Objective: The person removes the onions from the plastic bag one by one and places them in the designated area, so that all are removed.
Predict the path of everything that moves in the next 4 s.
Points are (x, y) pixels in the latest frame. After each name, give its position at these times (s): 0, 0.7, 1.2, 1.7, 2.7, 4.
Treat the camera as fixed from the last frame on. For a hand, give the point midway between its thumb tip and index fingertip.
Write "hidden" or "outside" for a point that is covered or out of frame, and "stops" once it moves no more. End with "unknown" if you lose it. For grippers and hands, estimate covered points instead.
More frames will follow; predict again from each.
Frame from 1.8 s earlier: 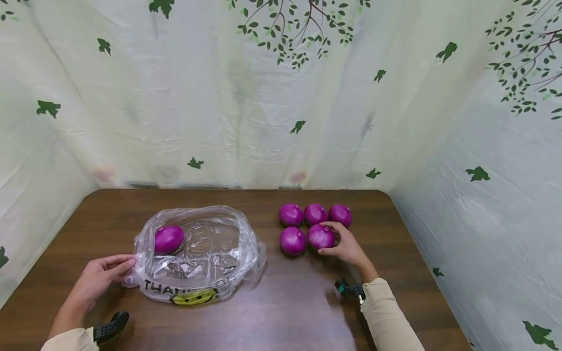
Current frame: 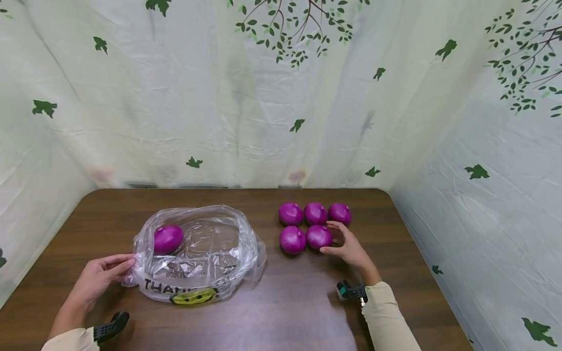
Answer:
right hand: (315, 235) (310, 226) (293, 221) (276, 218) (237, 222) (193, 234)

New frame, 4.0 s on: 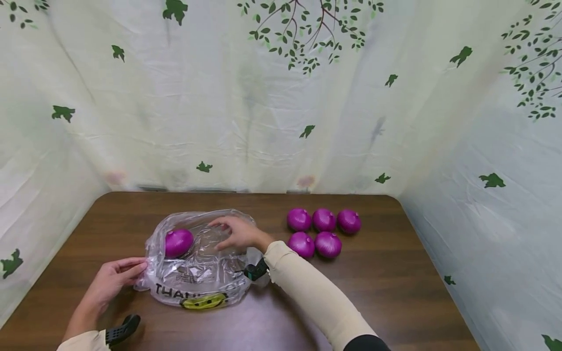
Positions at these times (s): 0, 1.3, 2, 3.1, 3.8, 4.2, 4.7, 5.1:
purple onion: (178, 244) (178, 244) (176, 246) (190, 241) (203, 243) (211, 244) (224, 244) (237, 242)
right hand: (203, 238) (173, 241) (168, 247) (179, 242) (193, 244) (201, 244) (215, 244) (227, 242)

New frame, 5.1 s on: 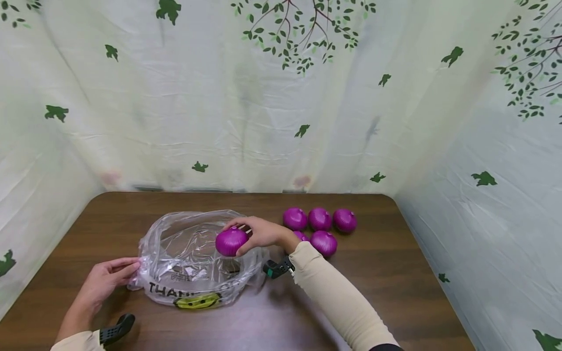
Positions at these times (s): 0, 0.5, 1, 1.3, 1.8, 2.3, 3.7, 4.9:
purple onion: (232, 242) (248, 239) (265, 238) (276, 237) (297, 234) (316, 232) (351, 234) (350, 242)
right hand: (222, 242) (239, 240) (256, 238) (267, 237) (288, 234) (307, 232) (342, 234) (341, 241)

